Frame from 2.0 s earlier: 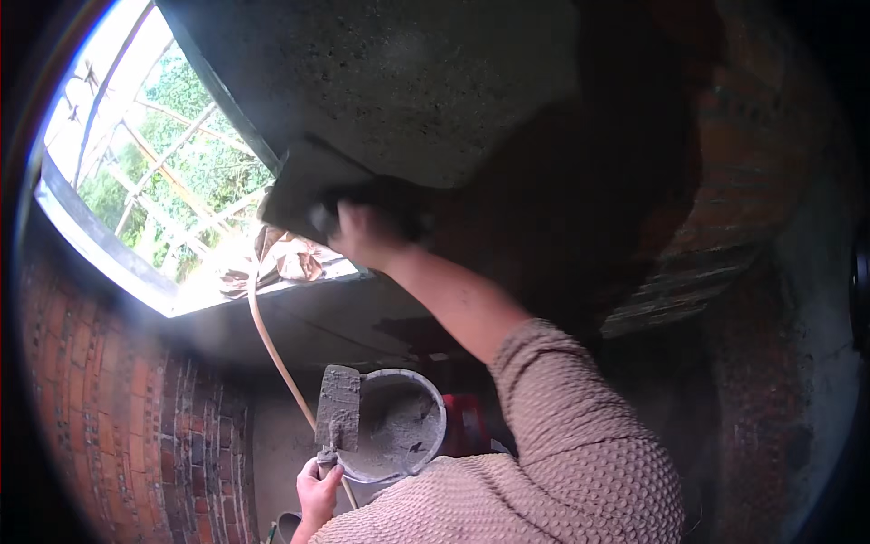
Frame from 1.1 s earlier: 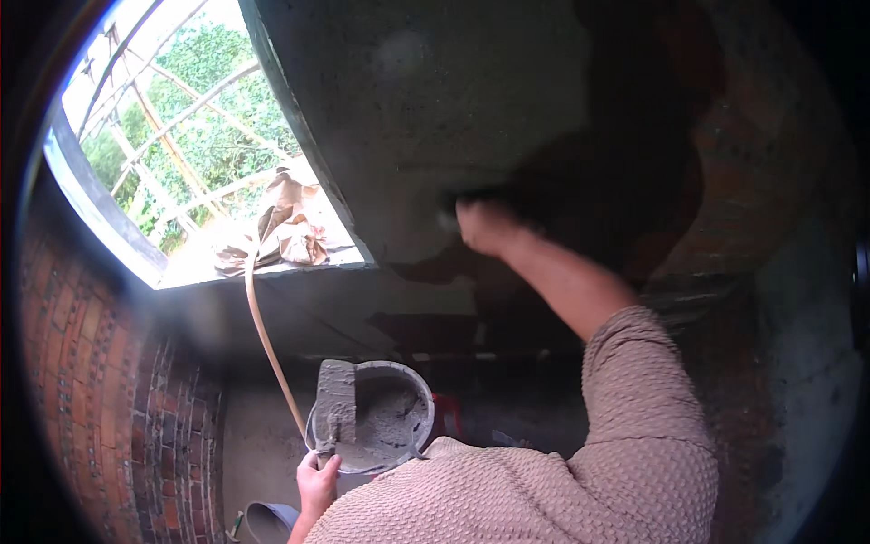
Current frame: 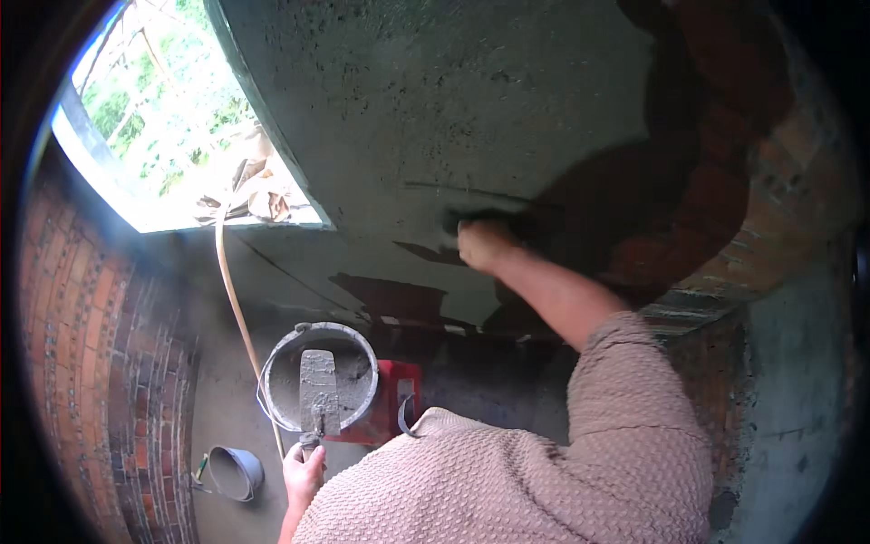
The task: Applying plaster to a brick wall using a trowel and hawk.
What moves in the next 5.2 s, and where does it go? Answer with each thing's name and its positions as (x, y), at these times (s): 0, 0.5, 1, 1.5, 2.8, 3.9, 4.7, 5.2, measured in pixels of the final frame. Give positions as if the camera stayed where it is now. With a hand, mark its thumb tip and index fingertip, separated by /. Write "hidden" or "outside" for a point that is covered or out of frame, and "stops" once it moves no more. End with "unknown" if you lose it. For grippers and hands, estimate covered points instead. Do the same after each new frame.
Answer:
large rectangular plastering float: (476, 224) (793, 84) (585, 191) (577, 183) (635, 192) (320, 334) (652, 345) (676, 331)
narrow trowel with wooden handle: (318, 396) (353, 411) (364, 418) (375, 439) (362, 435) (264, 426) (534, 286) (564, 281)
left hand: (321, 451)/(319, 450) (355, 465)/(354, 465) (367, 475)/(363, 475) (381, 492)/(378, 490) (362, 494)/(356, 493) (266, 467)/(266, 468) (516, 314)/(505, 325) (550, 316)/(541, 324)
right hand: (466, 227)/(475, 223) (756, 69)/(756, 84) (589, 235)/(593, 228) (564, 173)/(565, 175) (624, 212)/(624, 214) (321, 368)/(325, 356) (646, 355)/(648, 357) (672, 341)/(674, 343)

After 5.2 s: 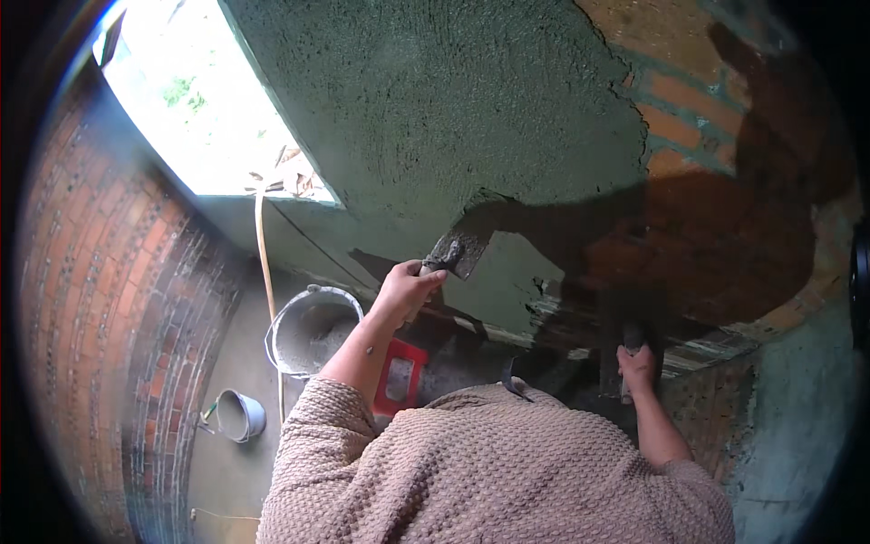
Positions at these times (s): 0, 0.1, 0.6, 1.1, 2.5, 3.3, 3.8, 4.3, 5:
large rectangular plastering float: (629, 340) (626, 339) (626, 340) (575, 231) (498, 198) (231, 382) (240, 364) (261, 377) (260, 357)
narrow trowel with wooden handle: (458, 250) (456, 250) (449, 243) (334, 361) (339, 362) (198, 384) (233, 315) (312, 333) (311, 323)
left hand: (440, 276)/(435, 283) (438, 274)/(433, 280) (430, 278)/(427, 273) (356, 391)/(354, 387) (355, 412)/(356, 403) (220, 414)/(228, 406) (245, 373)/(246, 365) (266, 358)/(271, 367) (265, 346)/(275, 351)
right hand: (621, 349)/(627, 353) (617, 350)/(624, 354) (615, 349)/(622, 351) (560, 266)/(579, 241) (481, 241)/(497, 230) (239, 402)/(248, 400) (255, 358)/(257, 349) (335, 344)/(333, 336) (328, 340)/(329, 334)

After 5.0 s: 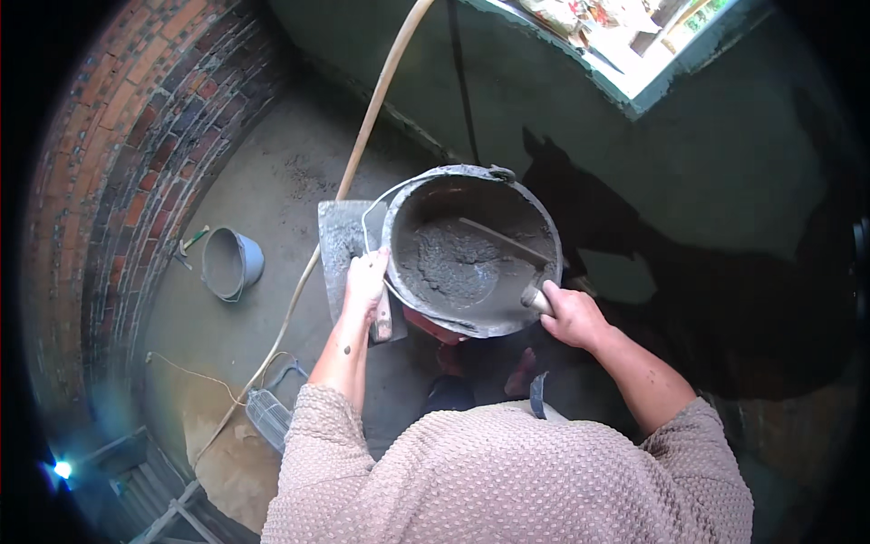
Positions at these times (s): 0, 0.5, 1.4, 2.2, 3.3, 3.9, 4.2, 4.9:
large rectangular plastering float: (353, 265) (377, 224) (410, 224) (438, 230) (399, 244) (363, 257) (343, 278) (341, 274)
narrow trowel with wooden handle: (514, 253) (507, 272) (478, 248) (516, 305) (498, 252) (467, 254) (462, 306) (492, 306)
white mortar bucket with wire handle: (472, 252) (476, 273) (485, 267) (502, 272) (483, 278) (471, 275) (462, 281) (460, 281)
left hand: (377, 249)/(389, 258) (433, 223)/(420, 234) (443, 237)/(435, 251) (468, 241)/(458, 252) (440, 252)/(427, 258) (404, 257)/(400, 265) (385, 267)/(384, 274) (385, 254)/(381, 259)
right hand: (550, 309)/(555, 299) (512, 287)/(516, 288) (483, 270)/(484, 266) (523, 338)/(522, 332) (505, 271)/(508, 265) (484, 286)/(488, 281) (497, 330)/(496, 328) (521, 339)/(530, 329)

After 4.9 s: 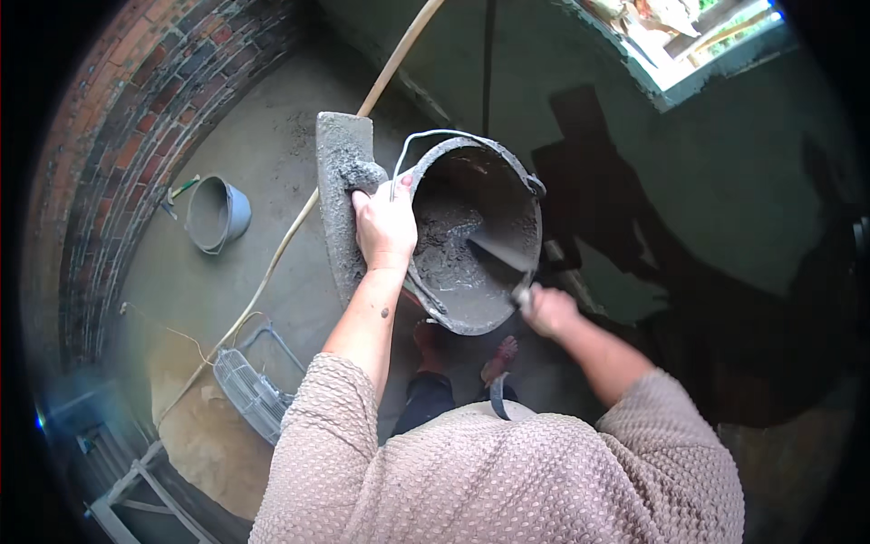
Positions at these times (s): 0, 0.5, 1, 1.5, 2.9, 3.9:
large rectangular plastering float: (347, 197) (374, 186) (364, 187) (357, 192) (383, 187) (398, 193)
narrow trowel with wooden handle: (500, 267) (484, 207) (486, 230) (448, 275) (480, 265) (515, 266)
white mortar bucket with wire handle: (469, 235) (485, 238) (483, 239) (491, 242) (515, 243) (528, 247)
left hand: (403, 179)/(394, 189) (435, 191)/(422, 197) (427, 195)/(412, 201) (418, 199)/(409, 204) (447, 200)/(433, 207) (464, 206)/(448, 212)
right hand: (527, 307)/(537, 298) (502, 236)/(505, 232) (502, 258)/(504, 250) (482, 317)/(479, 321) (501, 297)/(504, 297) (546, 295)/(552, 297)

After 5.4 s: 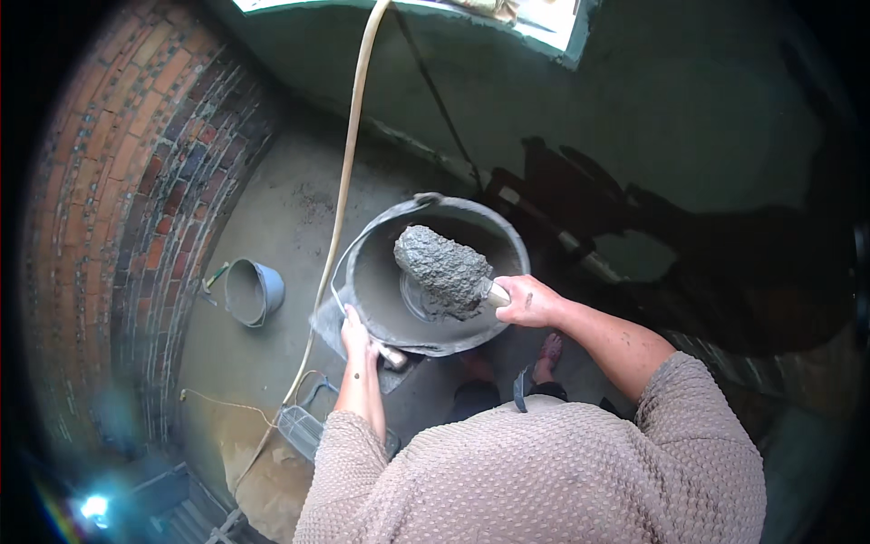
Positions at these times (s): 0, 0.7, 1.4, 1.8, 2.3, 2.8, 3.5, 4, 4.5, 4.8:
large rectangular plastering float: (351, 337) (545, 371) (507, 342) (520, 307) (576, 234) (716, 268) hidden hidden hidden hidden
narrow trowel with wooden handle: (449, 273) (435, 217) (405, 298) (363, 286) (312, 323) (826, 320) hidden hidden hidden hidden
white mortar bucket with wire handle: (438, 276) (449, 310) stops
left hand: (344, 304)/(361, 308) (438, 297)/(485, 311) (492, 343)/(510, 336) (398, 353)/(428, 326) (357, 431)/(404, 398) (672, 517)/(654, 487) unknown
right hand: (506, 312)/(504, 304) (482, 329)/(490, 310) (498, 334)/(478, 321) (515, 316)/(523, 294) (590, 275)/(590, 251) (705, 288)/(677, 236) unknown

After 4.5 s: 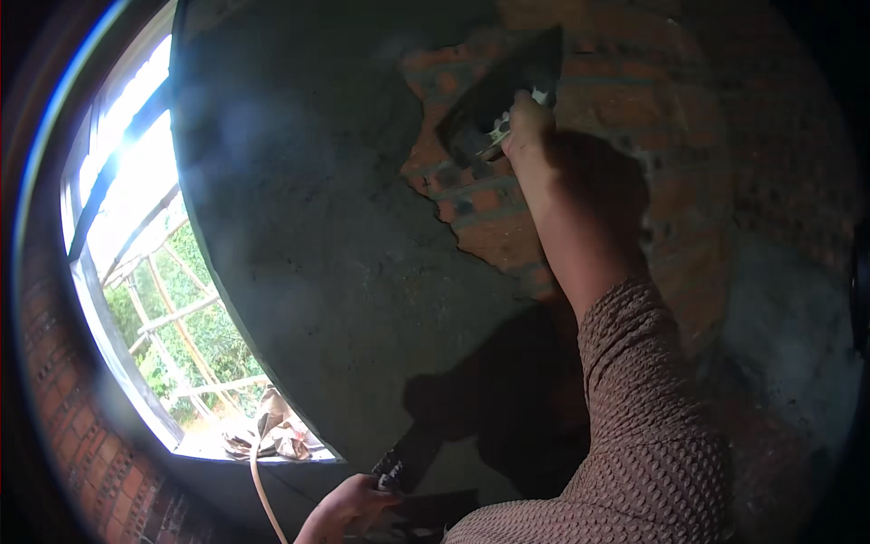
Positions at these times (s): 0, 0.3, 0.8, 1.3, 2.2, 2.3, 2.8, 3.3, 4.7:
large rectangular plastering float: (500, 98) (426, 86) (326, 86) (386, 101) (372, 67) (402, 60) (323, 412) (394, 530) (384, 542)
narrow trowel with wooden handle: (405, 460) (384, 422) (434, 396) (430, 409) (398, 413) (394, 410) (337, 481) outside outside
left hand: (395, 500)/(385, 506) (378, 451)/(375, 456) (437, 414)/(431, 425) (425, 437)/(424, 445) (391, 448)/(392, 453) (383, 450)/(384, 457) (333, 507)/(334, 508) outside outside
right hand: (523, 92)/(518, 91) (428, 72)/(432, 71) (309, 79)/(313, 72) (365, 91)/(375, 96) (322, 76)/(330, 70) (369, 60)/(375, 60) (348, 435)/(346, 415) (411, 532)/(414, 523) outside/(401, 541)

